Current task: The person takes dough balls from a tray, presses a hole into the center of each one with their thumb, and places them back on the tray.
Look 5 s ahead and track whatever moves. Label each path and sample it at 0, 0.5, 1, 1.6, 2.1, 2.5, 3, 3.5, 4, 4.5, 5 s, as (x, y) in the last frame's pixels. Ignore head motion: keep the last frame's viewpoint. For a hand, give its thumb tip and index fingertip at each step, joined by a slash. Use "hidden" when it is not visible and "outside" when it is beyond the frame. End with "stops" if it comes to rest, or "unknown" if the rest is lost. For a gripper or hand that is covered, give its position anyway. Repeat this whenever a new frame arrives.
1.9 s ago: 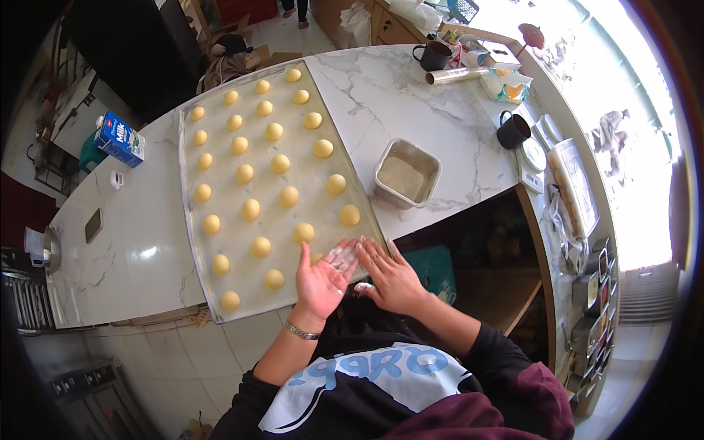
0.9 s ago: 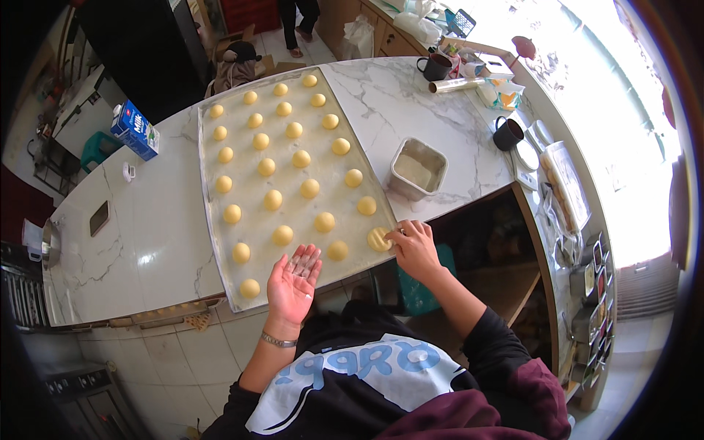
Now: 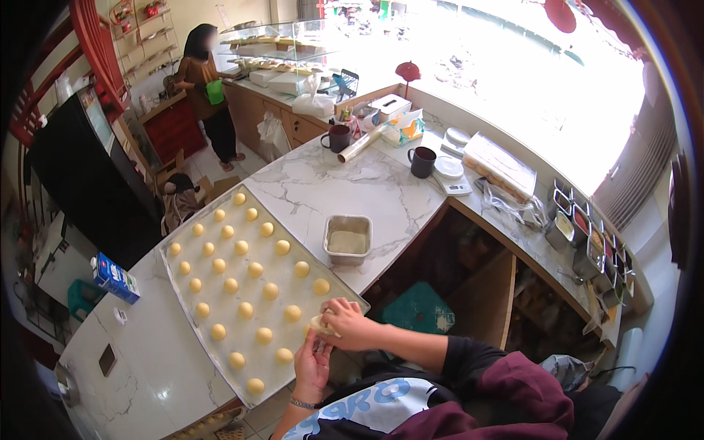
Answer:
pale yellow dough ball: (321, 324) (309, 322) (306, 332) (299, 347) (302, 354) (300, 357) (299, 353) (303, 358) (275, 363) (255, 383) (264, 380)
left hand: (309, 331)/(317, 328) (293, 324)/(297, 317) (296, 330)/(291, 319) (289, 341)/(285, 329) (286, 351)/(282, 341) (289, 350)/(287, 342) (286, 345)/(289, 341) (290, 350)/(294, 343) (266, 358)/(267, 349) (248, 372)/(247, 365) (256, 371)/(256, 363)
right hand: (326, 341)/(324, 325) (307, 334)/(299, 321) (308, 327)/(299, 315) (304, 345)/(292, 334) (304, 348)/(291, 335) (305, 354)/(290, 342) (303, 346)/(293, 338) (305, 347)/(288, 336) (274, 356)/(254, 335) (254, 377)/(229, 361) (262, 373)/(241, 365)

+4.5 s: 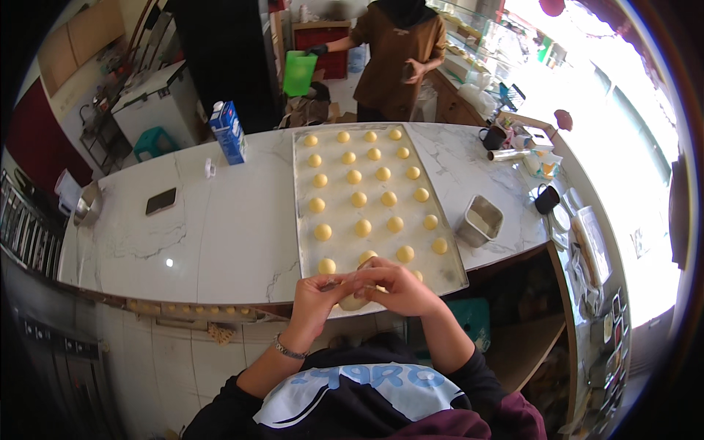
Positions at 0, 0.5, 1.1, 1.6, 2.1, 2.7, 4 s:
pale yellow dough ball: (353, 298) (366, 299) (362, 296) (369, 297) (377, 291) (437, 275) (444, 273)
left hand: (353, 284)/(352, 278) (363, 287)/(364, 279) (359, 283)/(360, 277) (366, 285)/(369, 283) (370, 281)/(373, 281) (386, 293)/(384, 284) (346, 301)/(352, 299)
right hand: (361, 291)/(348, 263) (373, 291)/(359, 273) (370, 295)/(361, 279) (378, 290)/(373, 275) (387, 289)/(383, 270) (438, 278)/(433, 271) (473, 220)/(470, 214)

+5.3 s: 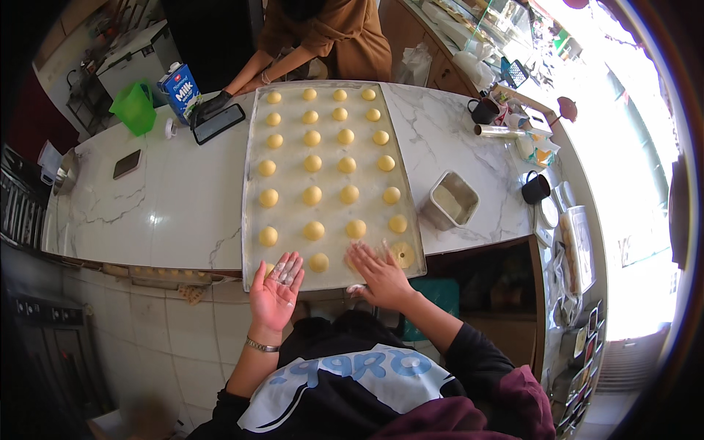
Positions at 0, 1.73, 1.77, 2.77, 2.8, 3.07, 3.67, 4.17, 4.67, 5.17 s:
pale yellow dough ball: (353, 261) (339, 264) (338, 266) (332, 252) (335, 253) (337, 257) (338, 260) (340, 268) (347, 270) (346, 269)
left hand: (260, 264)/(287, 256) (327, 273)/(333, 266) (328, 274)/(333, 265) (328, 253)/(331, 249) (330, 253)/(333, 249) (332, 255)/(328, 242) (330, 259)/(327, 244) (333, 260)/(333, 249) (333, 261)/(335, 253) (335, 261)/(337, 254)
right hand: (350, 293)/(350, 257) (331, 278)/(337, 259) (330, 278)/(335, 259) (339, 269)/(343, 243) (341, 267)/(347, 239) (344, 261)/(343, 242) (345, 263)/(342, 246) (345, 264)/(341, 247) (350, 261)/(348, 247) (355, 265)/(350, 251)

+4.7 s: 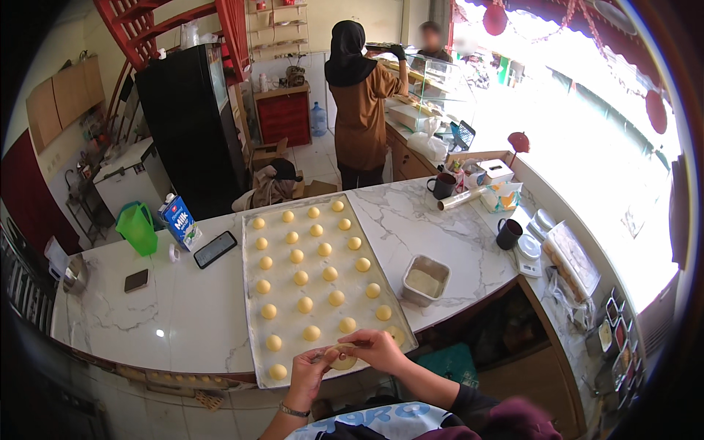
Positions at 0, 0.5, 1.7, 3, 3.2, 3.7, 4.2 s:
pale yellow dough ball: (342, 357) (340, 357) (342, 347) (356, 341) (360, 352) stops
left hand: (331, 353)/(332, 347) (332, 353)/(333, 347) (335, 337)/(340, 336) (319, 345)/(325, 339) (290, 349)/(296, 344) (281, 366)/(287, 363) (281, 364)/(288, 362)
right hand: (345, 351)/(341, 340) (350, 353)/(344, 343) (352, 341)/(345, 331) (358, 342)/(353, 336) (366, 353)/(359, 344) (424, 278)/(426, 278) (418, 279)/(421, 279)

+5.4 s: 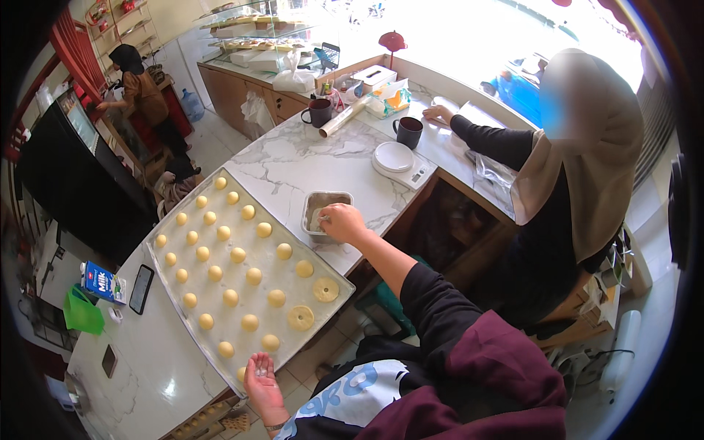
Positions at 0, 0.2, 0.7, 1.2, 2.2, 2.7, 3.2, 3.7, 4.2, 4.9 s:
left hand: (248, 362)/(254, 356) (248, 362)/(254, 355) (248, 359)/(255, 354) (249, 358)/(256, 351) (251, 356)/(259, 349) (249, 362)/(256, 356) (258, 350)/(282, 338) (228, 386)/(242, 361) (233, 399)/(240, 379) (236, 403)/(240, 386)
right hand: (325, 223)/(323, 217) (323, 223)/(321, 218) (322, 223)/(320, 220) (321, 224)/(319, 221) (321, 224)/(318, 221) (391, 177)/(418, 172) (308, 308)/(296, 287) (294, 364)/(270, 332) (293, 370)/(268, 344) (277, 338)/(259, 316)

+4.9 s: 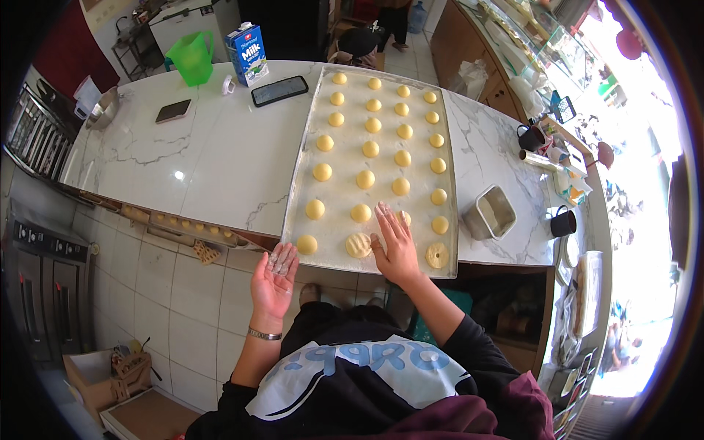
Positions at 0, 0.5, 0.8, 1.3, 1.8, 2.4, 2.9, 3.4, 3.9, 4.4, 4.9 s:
pale yellow dough ball: (359, 245) (359, 245) (358, 245) (356, 246) (343, 244) (343, 228) (341, 236) (342, 239) (356, 238) (370, 247) (353, 246)
left hand: (264, 254)/(282, 244) (265, 256)/(281, 246) (261, 256)/(277, 248) (272, 257)/(288, 250) (335, 243)/(341, 243) (339, 229)/(344, 224) (335, 237)/(339, 232) (336, 239)/(340, 234) (343, 240)/(351, 231) (362, 245)/(357, 230) (348, 244)/(347, 229)
right hand: (367, 246)/(374, 216) (356, 262)/(356, 232) (374, 252)/(367, 245) (365, 256)/(362, 245) (343, 255)/(348, 237) (361, 240)/(359, 220) (413, 304)/(407, 299) (447, 325)/(394, 301) (375, 246)/(372, 215) (376, 252)/(375, 233) (361, 251)/(360, 234)

